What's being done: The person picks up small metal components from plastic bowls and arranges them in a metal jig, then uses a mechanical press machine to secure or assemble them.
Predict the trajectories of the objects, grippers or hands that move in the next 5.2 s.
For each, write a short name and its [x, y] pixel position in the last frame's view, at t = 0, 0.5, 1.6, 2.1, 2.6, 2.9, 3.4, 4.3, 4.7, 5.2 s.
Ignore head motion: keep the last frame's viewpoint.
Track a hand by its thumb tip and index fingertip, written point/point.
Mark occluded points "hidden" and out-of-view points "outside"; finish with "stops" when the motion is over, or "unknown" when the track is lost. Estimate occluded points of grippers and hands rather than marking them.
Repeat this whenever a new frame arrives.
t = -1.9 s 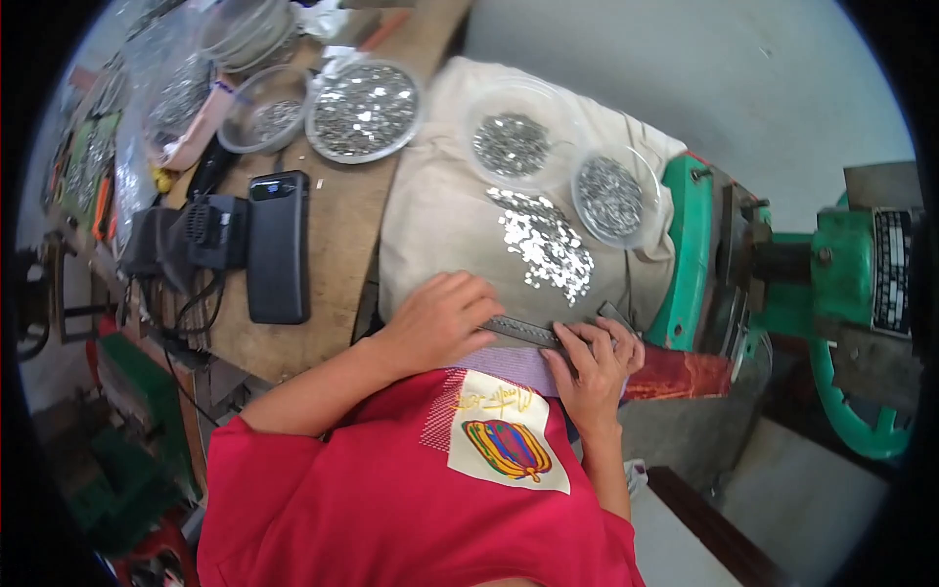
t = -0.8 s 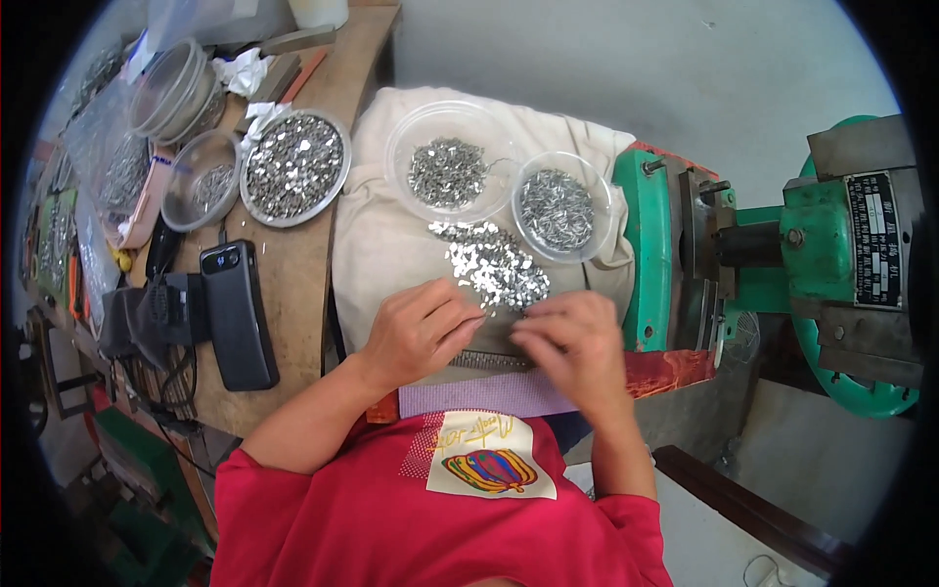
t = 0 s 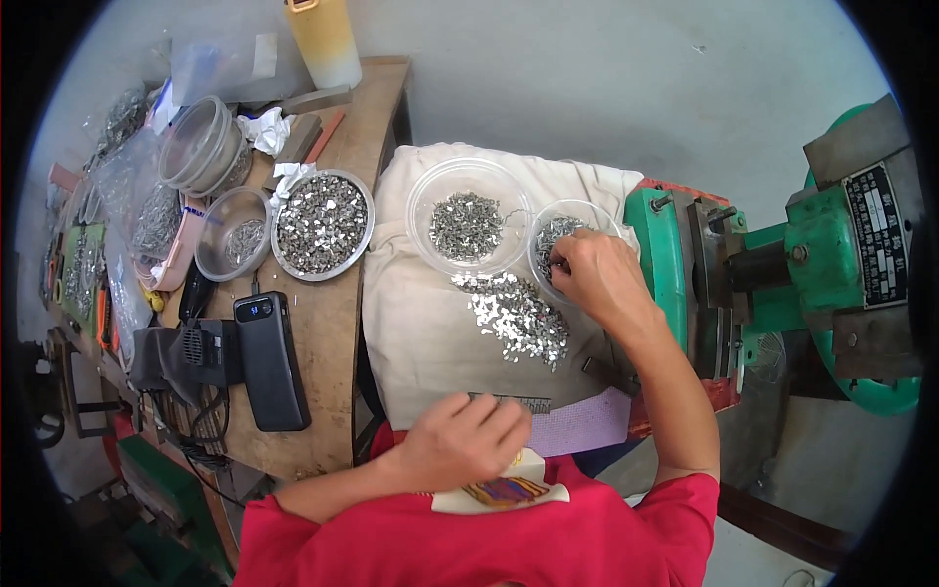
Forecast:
slotted metal jig: [512, 402] [512, 402] [512, 402] [512, 402] [512, 402] [494, 404] [488, 403] [483, 394] [477, 406] [467, 399]
left hand: [506, 420]/[506, 416] [584, 320]/[602, 299] [587, 255]/[582, 251] [525, 296]/[533, 271] [465, 414]/[470, 389] [457, 414]/[465, 391] [452, 413]/[451, 393] [454, 412]/[452, 393] [478, 412]/[471, 394] [474, 408]/[469, 392]
right hand: [561, 265]/[563, 257] [584, 263]/[582, 260] [602, 250]/[587, 244] [588, 251]/[592, 245] [506, 372]/[509, 366] [509, 378]/[513, 372] [498, 380]/[499, 375] [471, 392]/[477, 381] [493, 395]/[499, 385] [485, 387]/[494, 377]

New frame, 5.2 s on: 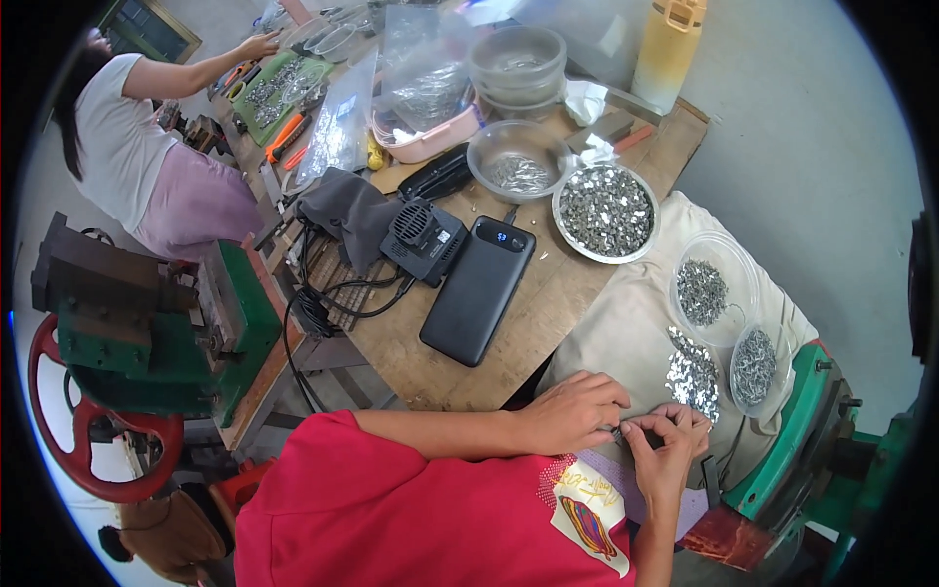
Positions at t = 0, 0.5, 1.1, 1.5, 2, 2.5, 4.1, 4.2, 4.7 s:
right hand: [623, 431]/[634, 428] [628, 440]/[640, 436] [629, 443]/[640, 438] [628, 440]/[636, 435] [627, 445]/[637, 440] [630, 450]/[641, 445] [643, 461]/[653, 457] [643, 461]/[653, 457] [649, 466]/[657, 461]

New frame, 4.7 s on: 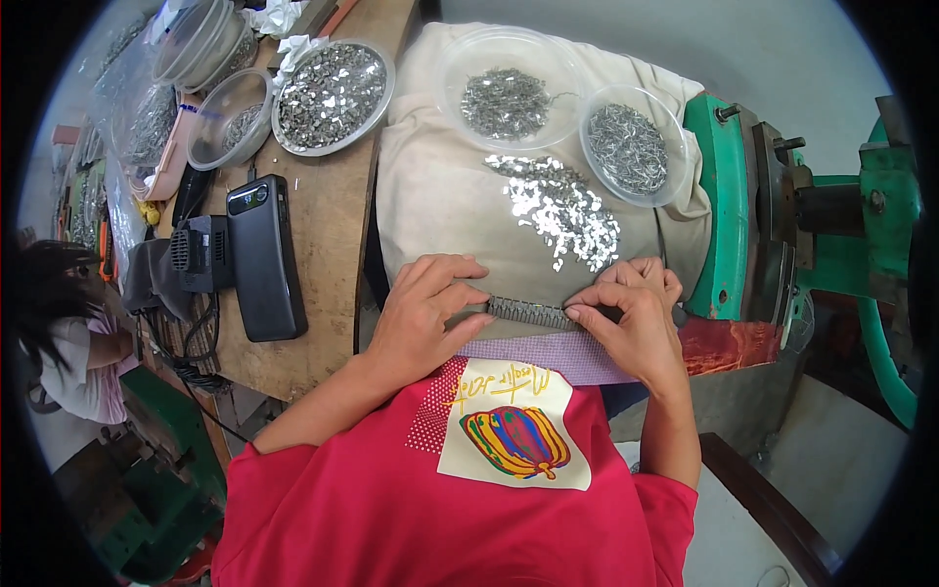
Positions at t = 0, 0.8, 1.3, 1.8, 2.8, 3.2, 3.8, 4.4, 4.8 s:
right hand: [572, 317]/[579, 306] [585, 314]/[591, 306] [579, 318]/[584, 307] [548, 306]/[554, 295] [555, 304]/[559, 292] [592, 322]/[598, 311] [585, 321]/[591, 310] [552, 316]/[557, 300] [548, 315]/[551, 305]

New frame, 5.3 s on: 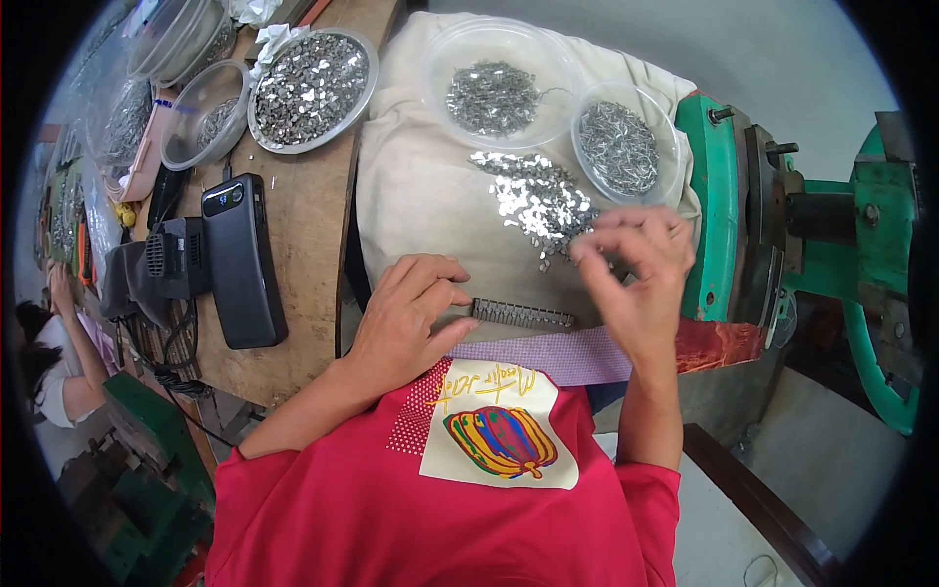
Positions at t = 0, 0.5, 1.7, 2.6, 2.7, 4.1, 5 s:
left hand: [464, 328]/[457, 305] [472, 306]/[460, 296] [519, 239]/[534, 214] [446, 329]/[452, 304] [447, 328]/[452, 303] [452, 326]/[453, 301] [455, 329]/[457, 312]
right hand: [581, 256]/[584, 247] [620, 253]/[626, 244] [565, 330]/[571, 321] [566, 323]/[574, 314] [567, 323]/[574, 314] [587, 347]/[592, 335] [563, 356]/[559, 344]

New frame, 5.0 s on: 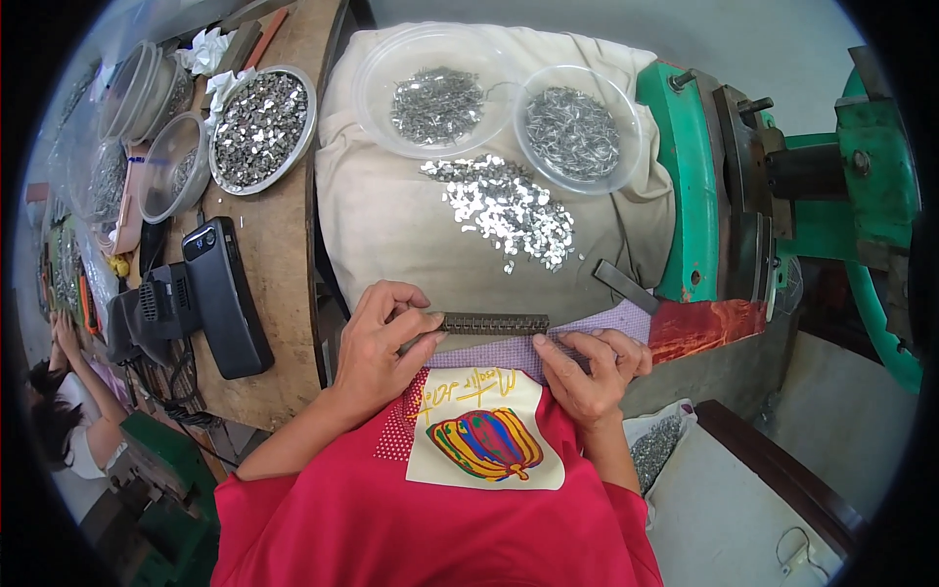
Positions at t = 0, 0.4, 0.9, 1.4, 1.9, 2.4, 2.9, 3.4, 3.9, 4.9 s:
flat metal cover plate: [625, 286] [625, 286] [625, 286] [625, 286] [626, 290] [636, 305] [588, 317] [526, 341] [487, 336] [544, 333]
left hand: [433, 339]/[432, 322] [434, 339]/[433, 323] [436, 339]/[437, 322] [437, 338]/[434, 323] [431, 336]/[426, 306] [430, 323]/[424, 316] [427, 301]/[424, 290] [526, 178]/[521, 169] [438, 320]/[418, 319] [447, 336]/[453, 312]
right hand: [549, 353]/[540, 343] [554, 355]/[548, 342] [556, 350]/[550, 342] [574, 348]/[572, 340] [633, 319]/[656, 293] [640, 328]/[654, 312] [591, 333]/[607, 309] [551, 335]/[557, 311] [523, 337]/[523, 312] [539, 344]/[552, 325]

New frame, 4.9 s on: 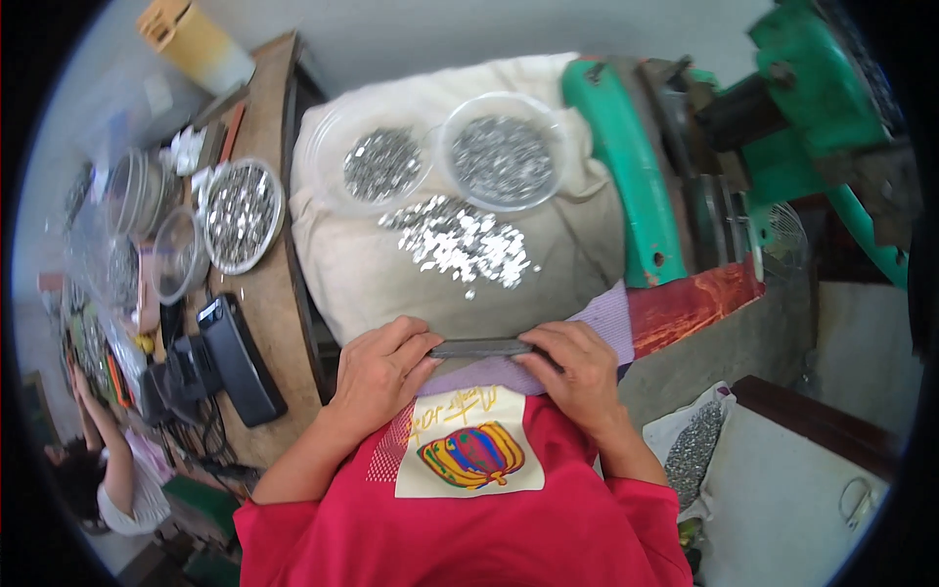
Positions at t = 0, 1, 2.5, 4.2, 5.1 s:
slotted metal jig: [480, 352] [715, 290] [711, 211] hidden hidden
flat metal cover plate: [480, 346] [723, 291] [713, 206] hidden hidden
left hand: [432, 368]/[433, 345] [706, 239]/[706, 231] [694, 285]/[723, 241] [698, 189]/[686, 104] [671, 193]/[647, 107]
right hand: [520, 359]/[528, 339] [705, 319]/[726, 309] [765, 224]/[744, 203] unknown

